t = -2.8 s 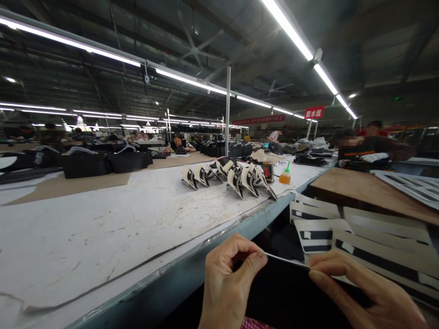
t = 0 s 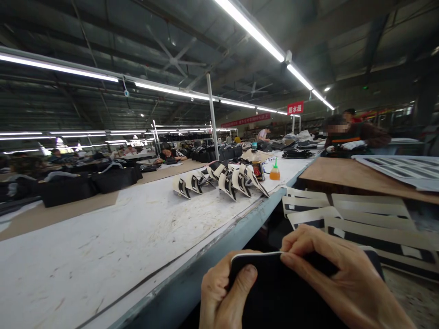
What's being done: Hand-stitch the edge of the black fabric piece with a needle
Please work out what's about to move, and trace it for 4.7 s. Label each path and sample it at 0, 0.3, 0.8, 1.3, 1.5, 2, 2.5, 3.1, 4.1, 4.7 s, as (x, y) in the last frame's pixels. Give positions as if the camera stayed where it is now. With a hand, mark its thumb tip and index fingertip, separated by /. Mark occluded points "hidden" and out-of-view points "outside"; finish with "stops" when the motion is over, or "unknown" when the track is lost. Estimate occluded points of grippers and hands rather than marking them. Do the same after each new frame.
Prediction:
black fabric piece with white edge: (292, 291) (285, 280) (267, 281) (252, 282) (262, 286) (264, 275) (281, 285) (289, 291) (307, 305) (313, 304)
left hand: (253, 259)/(257, 258) (246, 272)/(255, 263) unknown
right hand: (284, 251)/(296, 270) (274, 256)/(286, 272) unknown

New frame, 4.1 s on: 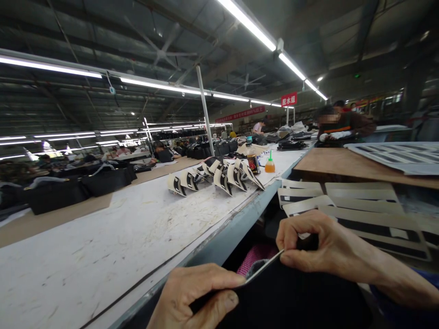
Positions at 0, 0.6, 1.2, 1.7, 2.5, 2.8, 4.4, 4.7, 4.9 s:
black fabric piece with white edge: (298, 297) (303, 296) (297, 298) (285, 292) (267, 261) (268, 267) (287, 278) (291, 277) (294, 277)
left hand: (233, 292)/(253, 294) (245, 301)/(262, 296) (241, 288)/(260, 281) (234, 272)/(256, 262) (244, 243)/(257, 245) (243, 245)/(257, 247) unknown
right hand: (276, 257)/(295, 264) (281, 267)/(297, 264) (284, 265)/(309, 269) (273, 257)/(293, 265) (260, 233)/(261, 240) (263, 251)/(253, 245) (286, 231)/(302, 242) (290, 231)/(308, 242) (294, 229)/(311, 241)

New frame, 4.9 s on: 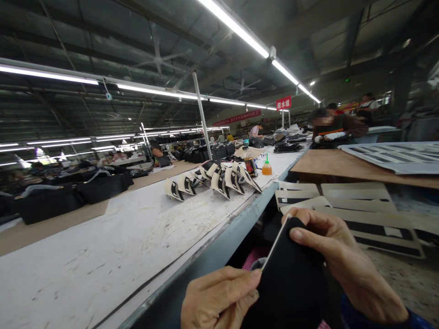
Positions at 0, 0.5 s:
black fabric piece with white edge: (289, 279) (300, 286)
right hand: (288, 231)/(306, 242) (294, 242)/(315, 256)

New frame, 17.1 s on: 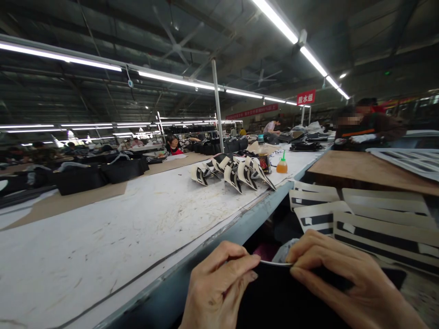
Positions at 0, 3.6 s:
black fabric piece with white edge: (292, 300) (283, 297)
right hand: (291, 268)/(302, 285) (284, 252)/(301, 273)

